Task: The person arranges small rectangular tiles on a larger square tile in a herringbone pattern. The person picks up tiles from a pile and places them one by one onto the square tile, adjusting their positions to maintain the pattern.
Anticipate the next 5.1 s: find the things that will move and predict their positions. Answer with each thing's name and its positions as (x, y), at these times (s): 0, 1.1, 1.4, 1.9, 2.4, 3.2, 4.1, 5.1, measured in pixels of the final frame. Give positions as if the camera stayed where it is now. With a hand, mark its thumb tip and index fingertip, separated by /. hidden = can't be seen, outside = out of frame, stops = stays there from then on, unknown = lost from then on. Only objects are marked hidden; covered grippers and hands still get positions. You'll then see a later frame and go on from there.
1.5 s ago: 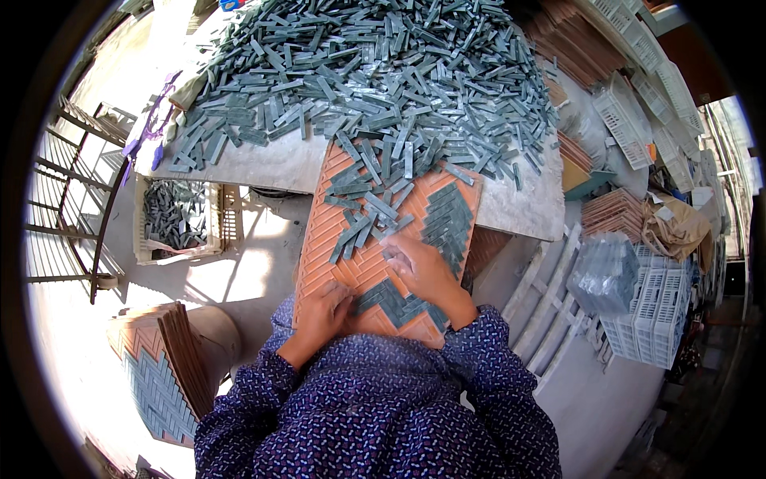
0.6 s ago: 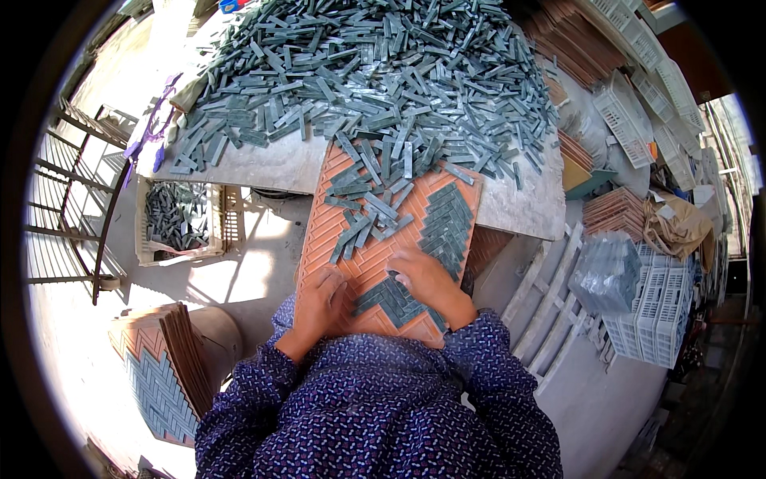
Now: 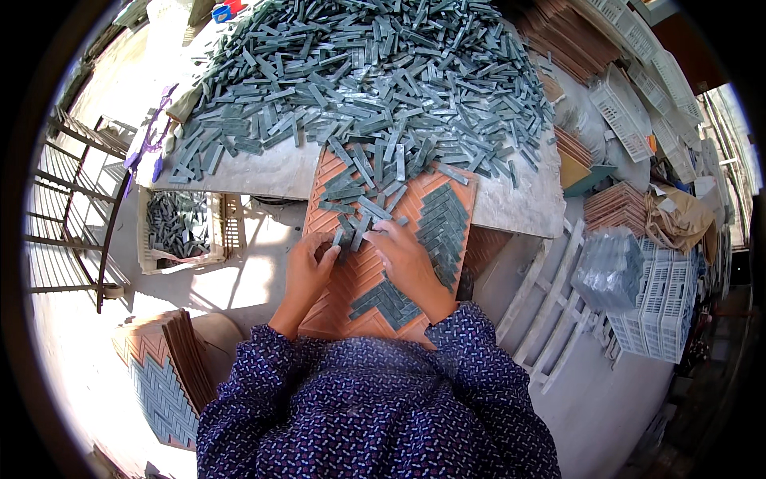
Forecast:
small gray-green rectangular tile: (336, 239) (320, 279) (330, 278) (337, 282) (365, 277) hidden hidden hidden
small gray-green rectangular tile: (360, 234) (364, 288) (360, 289) (364, 290) hidden hidden hidden hidden
small gray-green rectangular tile: (399, 224) (399, 224) (399, 224) (399, 224) (399, 224) (389, 231) (389, 261) hidden
left hand: (336, 250)/(332, 238) (316, 286)/(322, 280) (324, 287)/(330, 286) (333, 294)/(336, 283) (358, 287)/(359, 277) (366, 279)/(368, 273) (350, 260)/(344, 247) (389, 288)/(389, 278)
right hand: (382, 250)/(373, 236) (379, 279)/(375, 274) (378, 289)/(373, 284) (381, 283)/(372, 275) (413, 292)/(411, 281) (401, 234)/(397, 216) (395, 270)/(386, 250) (432, 260)/(435, 254)

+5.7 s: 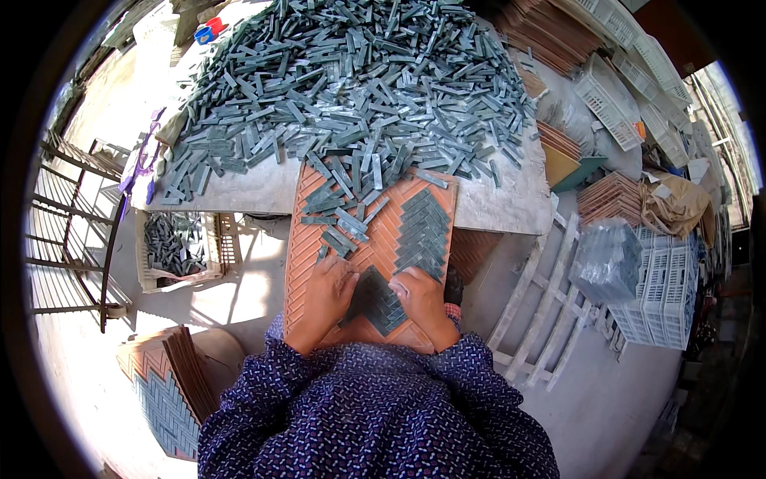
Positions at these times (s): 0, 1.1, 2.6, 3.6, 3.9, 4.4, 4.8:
small gray-green rectangular tile: (352, 220) (352, 220) (352, 220) (352, 220) (352, 220) (352, 220) (354, 238)
left hand: (355, 279)/(354, 272) (351, 285)/(346, 276) (324, 265)/(318, 254) (344, 268)/(344, 254) (341, 269)/(342, 260) (344, 251)/(347, 239) (341, 245)/(342, 233)
right hand: (394, 287)/(395, 283) (384, 267)/(380, 251) (377, 253)/(374, 247) (391, 261)/(397, 256) (385, 256)/(388, 245) (390, 257)/(385, 235) (414, 296)/(415, 283)

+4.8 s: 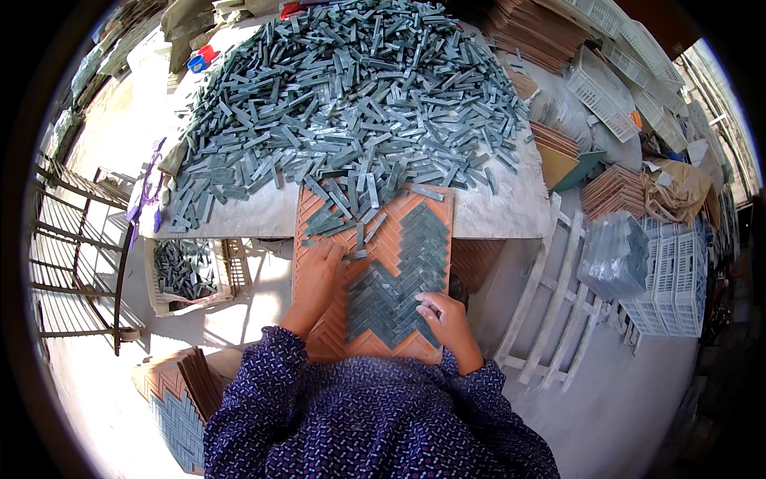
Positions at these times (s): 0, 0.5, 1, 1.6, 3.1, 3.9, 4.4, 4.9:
small gray-green rectangular tile: (375, 228) (375, 228) (375, 228) (360, 235) hidden hidden hidden hidden
small gray-green rectangular tile: (360, 236) (360, 236) (360, 236) (349, 245) (355, 258) hidden hidden hidden
left hand: (344, 262)/(345, 250) (345, 274)/(346, 267) (352, 262)/(350, 261) (352, 254)/(342, 248) (351, 265)/(347, 256) (354, 260)/(349, 254) (361, 259)/(355, 256) (369, 257)/(364, 251)
right hand: (419, 307)/(419, 294) (417, 311)/(419, 299) (417, 308)/(419, 298) (370, 235)/(369, 228) (408, 270)/(406, 254) (419, 291)/(419, 280) (379, 226)/(384, 214) (394, 246)/(397, 233)

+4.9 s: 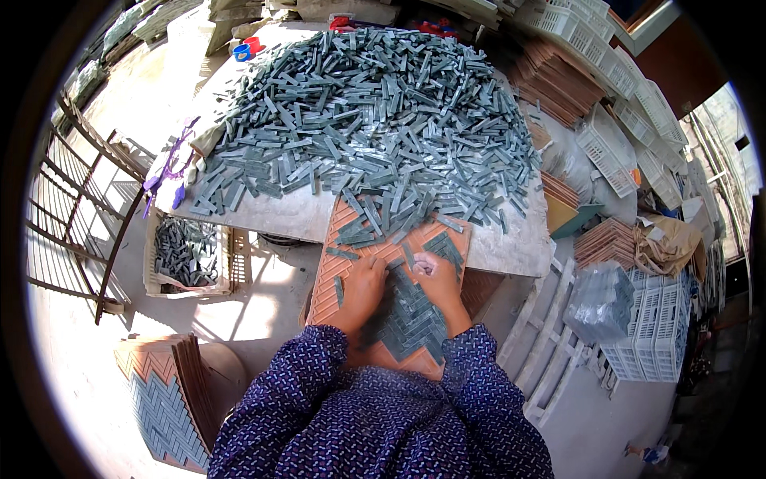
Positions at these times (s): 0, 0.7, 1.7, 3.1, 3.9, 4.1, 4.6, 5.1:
left hand: (385, 274)/(381, 268) (369, 270)/(371, 267) (346, 294)/(348, 289) (338, 304)/(339, 299) (374, 273)/(373, 266) (376, 272)/(373, 264) stops
right hand: (410, 267)/(413, 256) (404, 264)/(405, 249) (407, 265)/(405, 250) (396, 256)/(392, 246) (404, 247)/(414, 239) (389, 237)/(414, 221) (411, 258)/(419, 246) (411, 256)/(410, 248)

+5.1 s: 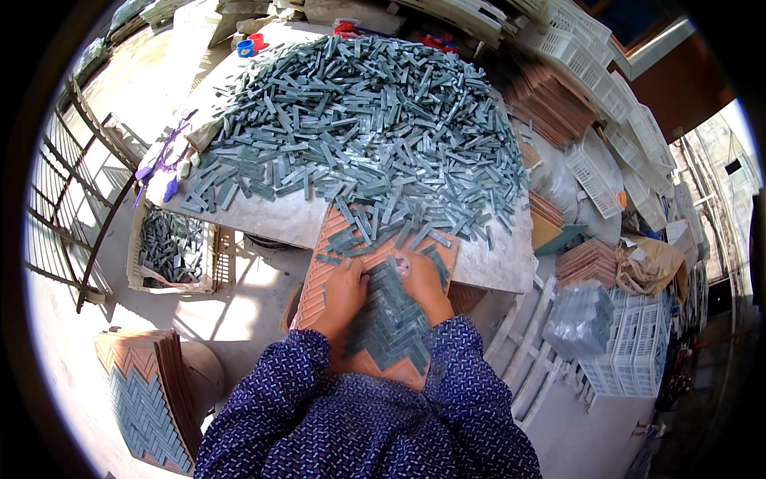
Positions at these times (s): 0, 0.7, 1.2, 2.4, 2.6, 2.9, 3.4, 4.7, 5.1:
left hand: (366, 277)/(360, 273) (379, 275)/(376, 262) (388, 276)/(384, 258) (384, 274)/(381, 257) (357, 279)/(356, 265) (319, 293)/(319, 284) (307, 301)/(309, 291) (315, 309)/(317, 303) (310, 310)/(312, 304)
right hand: (398, 268)/(398, 260) (427, 251)/(437, 244) (405, 254)/(426, 240) (392, 253)/(402, 246) (389, 261)/(398, 253) (392, 262)/(401, 257) (399, 260)/(403, 252) (409, 251)/(410, 232) (400, 252)/(403, 237)

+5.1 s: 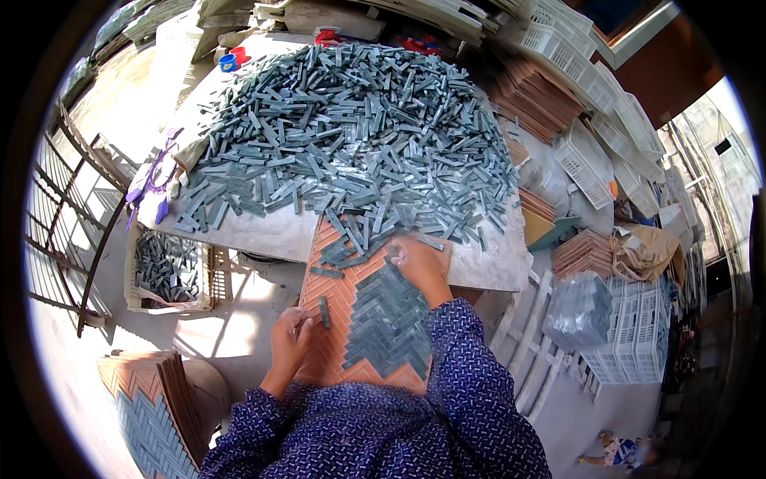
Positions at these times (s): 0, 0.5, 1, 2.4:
small gray-green rectangular tile: (324, 311) (324, 311) (321, 313) (325, 359)
left hand: (309, 322)/(309, 316) (312, 321)/(310, 314) (322, 323)/(311, 315) (315, 355)/(320, 343)
right hand: (394, 259)/(396, 244) (397, 256)/(393, 241) (403, 327)/(405, 312) (405, 350)/(407, 340)

